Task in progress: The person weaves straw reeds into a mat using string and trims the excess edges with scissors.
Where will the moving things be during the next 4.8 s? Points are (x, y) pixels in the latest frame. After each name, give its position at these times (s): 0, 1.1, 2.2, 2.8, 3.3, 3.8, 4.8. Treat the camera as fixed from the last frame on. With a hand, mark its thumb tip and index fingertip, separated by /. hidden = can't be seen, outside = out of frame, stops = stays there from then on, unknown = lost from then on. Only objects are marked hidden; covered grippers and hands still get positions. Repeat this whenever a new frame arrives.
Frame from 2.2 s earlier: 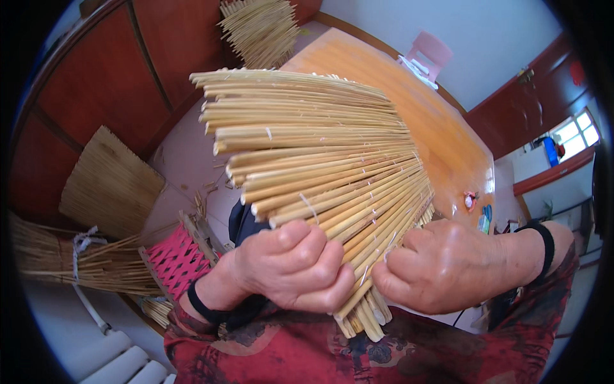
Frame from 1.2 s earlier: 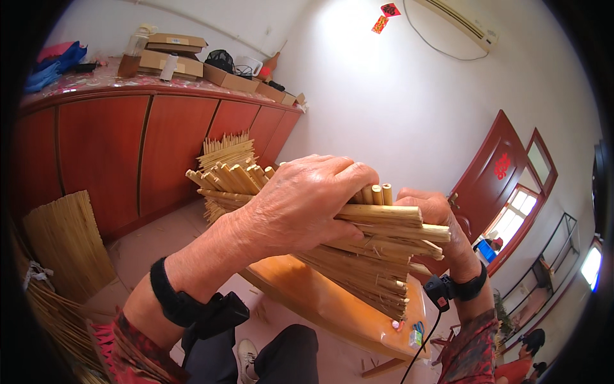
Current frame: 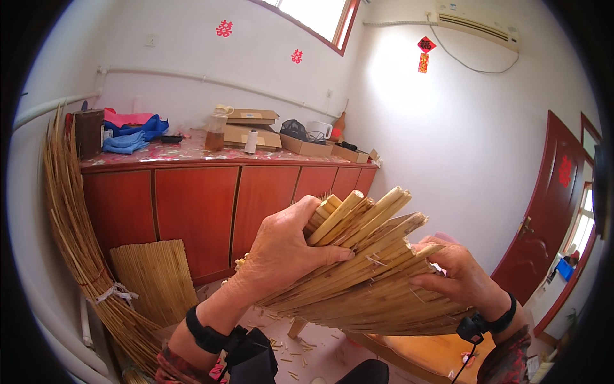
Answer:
straw reed mat: (360, 288) (314, 215) (312, 243) (319, 244) (323, 241) (325, 245) (327, 246)
needle with white string: (332, 236) (294, 179) (288, 269) (305, 270) (313, 258) (316, 268) (319, 272)
left hand: (348, 255)/(326, 219) (289, 226)/(288, 215) (283, 267)/(288, 274) (304, 269)/(307, 273) (304, 269)/(309, 277) stops
right hand: (415, 285)/(406, 253) (311, 191)/(309, 189) (290, 268)/(296, 269) (307, 270)/(312, 270) (320, 257)/(321, 257) (320, 266)/(324, 266) (326, 270)/(323, 269)

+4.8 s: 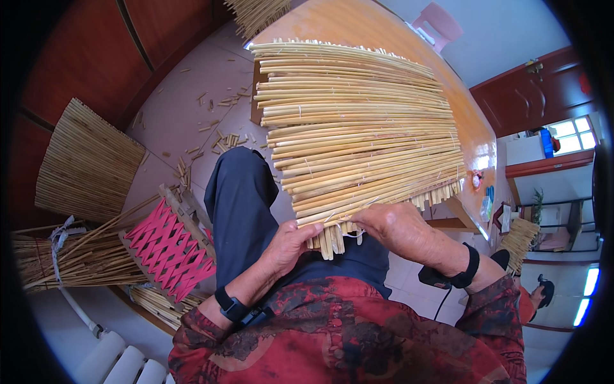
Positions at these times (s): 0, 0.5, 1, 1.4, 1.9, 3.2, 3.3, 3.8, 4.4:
straw reed mat: (355, 132) (353, 131) (353, 131) (350, 132) (330, 128) (337, 134) (338, 135) (336, 137) (327, 134)
needle with white string: (351, 230) (348, 231) (348, 231) (341, 232) hidden (323, 232) (325, 232) (322, 233) (319, 233)
left hand: (320, 224)/(329, 219) (318, 225)/(327, 220) (319, 223)/(328, 219) (317, 225)/(326, 226) (308, 226)/(316, 223) (309, 231)/(324, 238) (309, 233)/(325, 238) (310, 236)/(326, 241) (303, 234)/(321, 240)
right hand: (366, 227)/(357, 219) (365, 225)/(355, 220) (364, 226)/(351, 218) (358, 231)/(358, 227) (339, 231)/(335, 225) (348, 235)/(348, 233) (351, 236)/(351, 235) (339, 241)/(341, 236) (334, 231)/(331, 229)

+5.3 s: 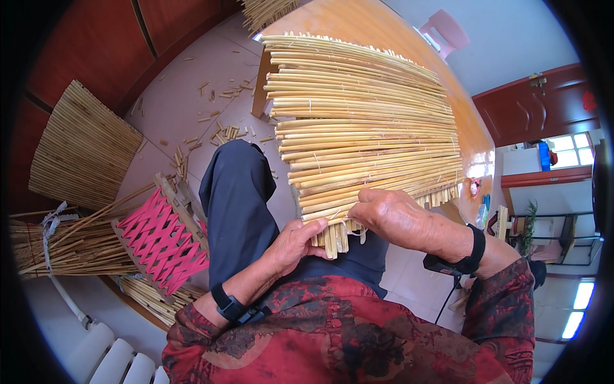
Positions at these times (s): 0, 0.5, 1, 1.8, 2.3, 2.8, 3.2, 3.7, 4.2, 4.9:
straw reed mat: (363, 127) (364, 127) (359, 125) (359, 131) (351, 130) (352, 128) (352, 126) (354, 125) (353, 127) (359, 130)
needle with white string: (347, 221) (346, 220) (343, 224) (338, 231) (331, 231) (332, 225) (331, 224) (333, 221) hidden hidden
left hand: (324, 219)/(338, 224) (324, 218)/(339, 224) (325, 221)/(338, 228) (323, 225)/(335, 233) (318, 228)/(332, 236) (320, 226)/(330, 232) (320, 226)/(330, 231) (321, 224)/(332, 229) (320, 225)/(330, 231) (319, 227)/(326, 244)
right hand: (362, 221)/(360, 218) (364, 224)/(360, 220) (355, 228)/(354, 224) (356, 233)/(355, 228) (356, 239)/(356, 234) (355, 233)/(355, 227) (353, 230)/(354, 225) (356, 228)/(354, 221) (351, 230)/(349, 223) (340, 237)/(344, 233)

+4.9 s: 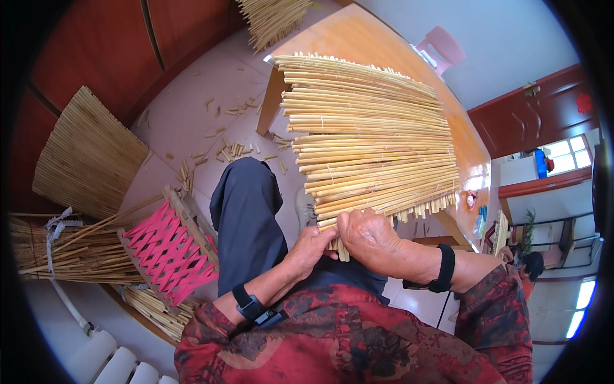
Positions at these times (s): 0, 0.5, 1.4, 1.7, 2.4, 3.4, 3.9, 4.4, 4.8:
straw reed mat: (369, 139) (392, 150) (445, 174) (457, 221) (471, 236) (508, 228) (517, 196) (509, 203) (500, 219)
needle with white string: hidden hidden (418, 235) (431, 257) (437, 256) (454, 259) (462, 260) (424, 225) hidden
left hand: (336, 227)/(342, 243) (352, 228)/(362, 235) (422, 279)/(415, 270) (397, 271)/(430, 261) (429, 267)/(446, 264) (473, 248)/(487, 252) (487, 229)/(498, 230) (477, 239)/(498, 235) (467, 254)/(479, 252)
right hand: (355, 235)/(359, 231) (367, 237)/(368, 228) (399, 250)/(403, 234) (406, 265)/(414, 248) (414, 274)/(423, 262) (477, 258)/(471, 251) (447, 287)/(443, 286) (451, 252)/(448, 248) (455, 254)/(457, 243)

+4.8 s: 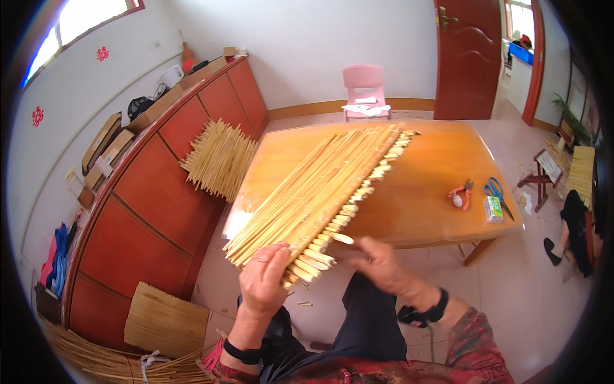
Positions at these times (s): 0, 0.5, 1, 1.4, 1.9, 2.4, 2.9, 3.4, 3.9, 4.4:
straw reed mat: (317, 197) (277, 174) (285, 202) (315, 212) (234, 174) (187, 169) (261, 225) (256, 208) (253, 210) (249, 210)
needle with white string: hidden hidden hidden hidden (266, 288) (171, 273) (247, 270) (268, 237) (228, 215) (240, 253)
left hand: (288, 260)/(287, 250) (265, 245)/(265, 233) (276, 262)/(280, 248) (294, 268)/(297, 254) (209, 246)/(197, 230) (135, 247)/(127, 240) (228, 280)/(228, 274) (228, 268)/(241, 268) stops
right hand: (342, 264)/(340, 251) (314, 278)/(310, 279) (361, 236)/(354, 252) (354, 252)/(351, 273) (311, 240)/(297, 266) (226, 303)/(234, 302) (261, 270)/(265, 266) (277, 222)/(277, 219) (228, 197)/(229, 202) (242, 260)/(242, 259)

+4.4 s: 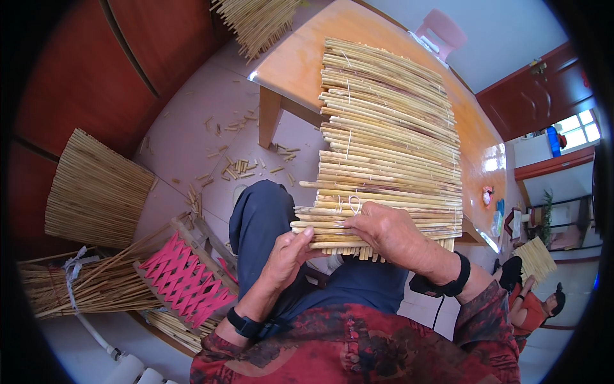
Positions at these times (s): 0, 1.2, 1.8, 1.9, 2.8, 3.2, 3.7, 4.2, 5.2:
straw reed mat: (389, 149) (378, 144) (378, 146) (378, 146) (414, 169) (529, 210) hidden (568, 226) (570, 302)
needle with white string: (349, 213) (342, 210) (340, 210) (340, 210) (363, 231) (493, 252) hidden hidden hidden
left hand: (307, 228)/(327, 230) (321, 238)/(332, 241) (320, 237)/(330, 243) (321, 238)/(330, 243) (359, 260)/(356, 239) (466, 304)/(464, 292) unknown
right hand: (357, 233)/(350, 226) (352, 227)/(342, 223) (350, 227)/(343, 223) (348, 228)/(343, 224) (404, 250)/(396, 234) (512, 272)/(511, 241) (535, 323)/(547, 310) (526, 297)/(529, 272) (514, 338)/(519, 334)

